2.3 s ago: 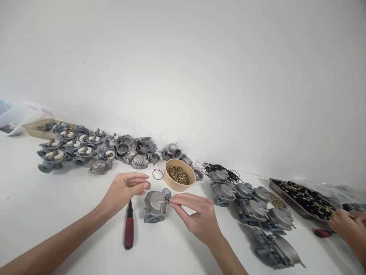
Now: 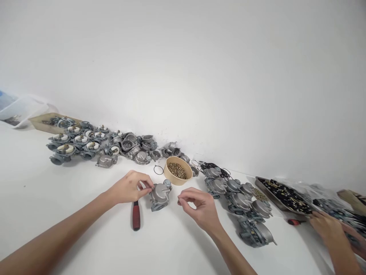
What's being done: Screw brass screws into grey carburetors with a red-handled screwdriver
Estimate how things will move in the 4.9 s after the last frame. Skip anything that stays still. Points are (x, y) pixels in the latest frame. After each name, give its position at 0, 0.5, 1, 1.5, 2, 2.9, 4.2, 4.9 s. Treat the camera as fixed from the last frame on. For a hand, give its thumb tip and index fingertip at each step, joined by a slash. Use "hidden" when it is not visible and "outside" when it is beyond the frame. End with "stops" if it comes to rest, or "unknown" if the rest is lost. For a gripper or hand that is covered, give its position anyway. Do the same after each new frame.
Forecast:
red-handled screwdriver: (136, 214) (136, 214) (136, 214) (135, 213) (163, 190) (194, 172) (190, 173) (191, 172)
small brass screw: (178, 199) (168, 196) (166, 198) hidden hidden hidden hidden hidden
left hand: (150, 189)/(153, 190) (151, 187)/(154, 189) (142, 185)/(146, 187) (126, 198)/(134, 202) (160, 192)/(161, 190) (164, 207)/(168, 188) (164, 209)/(168, 186) (161, 213)/(169, 186)
right hand: (180, 198)/(177, 201) (171, 196)/(168, 197) (169, 199)/(166, 198) (185, 201)/(177, 199) (177, 191)/(168, 188) (193, 166)/(189, 159) (190, 165)/(184, 160) (191, 164)/(185, 158)

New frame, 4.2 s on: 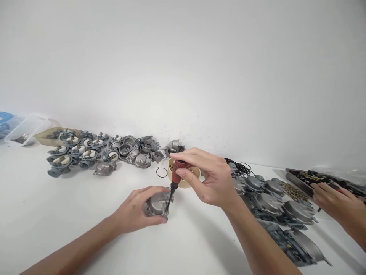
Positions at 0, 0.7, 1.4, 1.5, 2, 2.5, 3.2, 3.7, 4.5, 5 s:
red-handled screwdriver: (176, 176) (176, 175) (178, 181) (175, 181) (177, 178) (175, 177) (176, 178) (186, 170) (160, 175) (161, 171)
left hand: (164, 219)/(167, 191) (161, 224)/(168, 191) (162, 216)/(168, 192) (162, 216)/(168, 192) (161, 216)/(166, 191) (161, 216)/(165, 191) (161, 216)/(166, 191) (162, 226)/(161, 185) (159, 224)/(162, 191) (160, 223)/(166, 189)
right hand: (181, 166)/(168, 160) (181, 164)/(170, 157) (172, 191)/(167, 166) (173, 189)/(164, 167) (172, 190)/(167, 165) (172, 185)/(164, 164) (175, 184)/(168, 173) (185, 177)/(185, 154) (164, 181)/(155, 156) (165, 177)/(158, 150)

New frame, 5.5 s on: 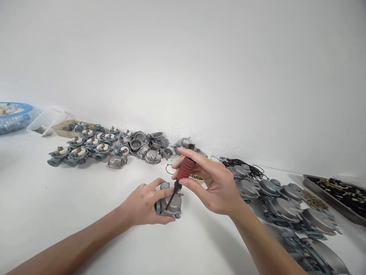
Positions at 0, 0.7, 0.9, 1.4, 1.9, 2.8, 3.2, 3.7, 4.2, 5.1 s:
red-handled screwdriver: (182, 173) (174, 180) (175, 182) (180, 184) (178, 186) (184, 181) (184, 180) (180, 181) (180, 174) (179, 184)
grey carburetor with cover: (169, 202) (172, 209) (172, 210) (169, 205) (168, 204) (168, 203) (168, 204) (169, 199) (167, 195) (171, 210)
left hand: (171, 219)/(177, 189) (171, 222)/(175, 199) (171, 221)/(174, 200) (171, 214)/(174, 192) (171, 213)/(172, 192) (172, 213)/(173, 190) (172, 212)/(172, 191) (172, 206)/(169, 188) (169, 200)/(166, 182) (171, 233)/(181, 193)
right hand: (182, 177)/(177, 151) (181, 183)/(169, 163) (179, 184)/(167, 165) (176, 196)/(173, 171) (176, 192)/(170, 175) (185, 188)/(175, 169) (183, 186)/(177, 172) (184, 187)/(171, 177) (179, 181)/(176, 168) (181, 187)/(175, 186)

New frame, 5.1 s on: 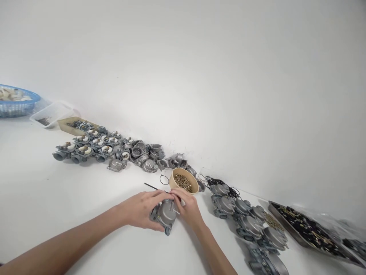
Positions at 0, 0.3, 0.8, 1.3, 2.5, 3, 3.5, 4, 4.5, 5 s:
grey carburetor with cover: (165, 214) (166, 217) (224, 229) (231, 224) (235, 230) stops
grey carburetor with white float: hidden hidden hidden hidden hidden (82, 171) (142, 200) (163, 212) (164, 215) (164, 219)
grey carburetor with white float: hidden hidden hidden hidden hidden hidden (140, 186) (153, 193) (156, 191) (159, 193)
left hand: (162, 234)/(174, 199) (160, 235)/(167, 188) (152, 225)/(160, 212) (152, 223)/(161, 211) (92, 153)/(82, 149) (91, 171)/(85, 166) (144, 207)/(149, 197) (158, 203)/(164, 190) (151, 194)/(163, 186) (152, 198)/(164, 193)
right hand: (173, 196)/(168, 194) (158, 241)/(160, 202) (220, 227)/(223, 215) (227, 220)/(230, 212) (174, 206)/(162, 198) (172, 207)/(165, 201) (158, 224)/(157, 199) (166, 222)/(163, 206) (163, 231)/(166, 209) (164, 237)/(169, 211)

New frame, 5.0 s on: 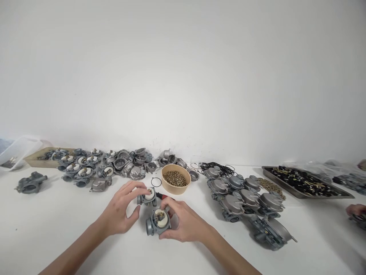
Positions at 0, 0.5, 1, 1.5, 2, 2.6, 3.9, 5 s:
grey carburetor with white float: (159, 222) (160, 222) (159, 222) (159, 222) (159, 222) (159, 222) (157, 218) (163, 231)
grey metal carburetor cover: hidden hidden hidden hidden hidden (127, 160) (163, 214) (165, 227)
left hand: (138, 206)/(150, 196) (159, 234)/(159, 217) (135, 186)/(138, 186) (124, 172)/(131, 166) (123, 168)/(128, 169) (122, 159)/(122, 162) (153, 235)/(152, 215) (164, 254)/(163, 205)
right hand: (159, 242)/(161, 212) (174, 179)/(173, 178) (171, 179)/(172, 176) (173, 175)/(174, 173) (177, 212)/(173, 214) (178, 210)/(174, 210) (148, 239)/(160, 204) (170, 179)/(172, 179)

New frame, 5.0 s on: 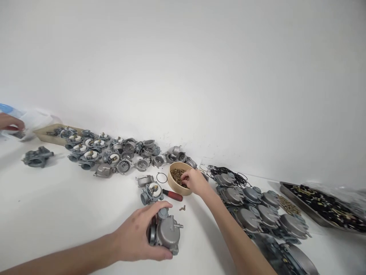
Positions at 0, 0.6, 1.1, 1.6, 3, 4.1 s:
grey carburetor with white float: (165, 232) (165, 232) (160, 237) (156, 239) (159, 235) (162, 233)
grey metal carburetor cover: (169, 231) (168, 229) (164, 234) (163, 237) (165, 232) (166, 229)
small brass screw: hidden (182, 175) (176, 221) (176, 228) (172, 249) (174, 244)
left hand: (166, 261)/(169, 206) (167, 259)/(170, 199) (158, 264)/(173, 213) (154, 263)/(172, 214) (163, 269)/(172, 224) (165, 247)/(170, 221)
right hand: (178, 177)/(179, 178) (184, 176)/(181, 176) (179, 220)/(176, 224) (179, 226)/(175, 231) (176, 243)/(175, 250) (179, 240)/(175, 252)

